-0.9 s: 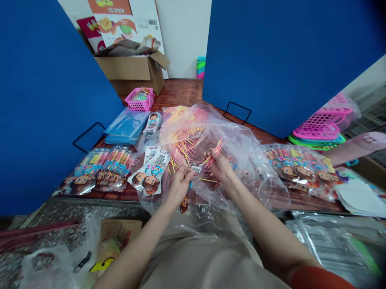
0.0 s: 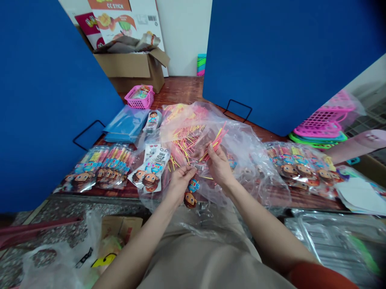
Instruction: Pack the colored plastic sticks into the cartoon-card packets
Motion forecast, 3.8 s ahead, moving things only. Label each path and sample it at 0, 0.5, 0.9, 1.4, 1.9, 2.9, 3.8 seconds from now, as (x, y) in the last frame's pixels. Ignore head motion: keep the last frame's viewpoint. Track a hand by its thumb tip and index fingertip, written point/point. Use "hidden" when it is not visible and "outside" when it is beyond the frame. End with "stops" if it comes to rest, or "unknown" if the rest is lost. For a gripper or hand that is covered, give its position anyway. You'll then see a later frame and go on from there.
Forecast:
clear cartoon-card packet: (194, 185) (195, 179) (194, 178) (193, 177) (193, 178) (193, 173) (87, 166)
bunch of colored plastic sticks: (212, 145) (204, 150) (199, 160) (195, 169) (195, 171) (192, 166) (93, 158)
left hand: (199, 169)/(196, 170) (197, 165)/(194, 165) (196, 164)/(192, 164) (196, 163)/(193, 163) (193, 161)/(193, 162) (199, 171)/(196, 169) (99, 164)/(94, 162)
right hand: (210, 145)/(204, 151) (206, 144)/(199, 147) (204, 147)/(200, 147) (200, 155)/(198, 154) (196, 158)/(198, 159) (196, 160)/(198, 149) (180, 164)/(182, 162)

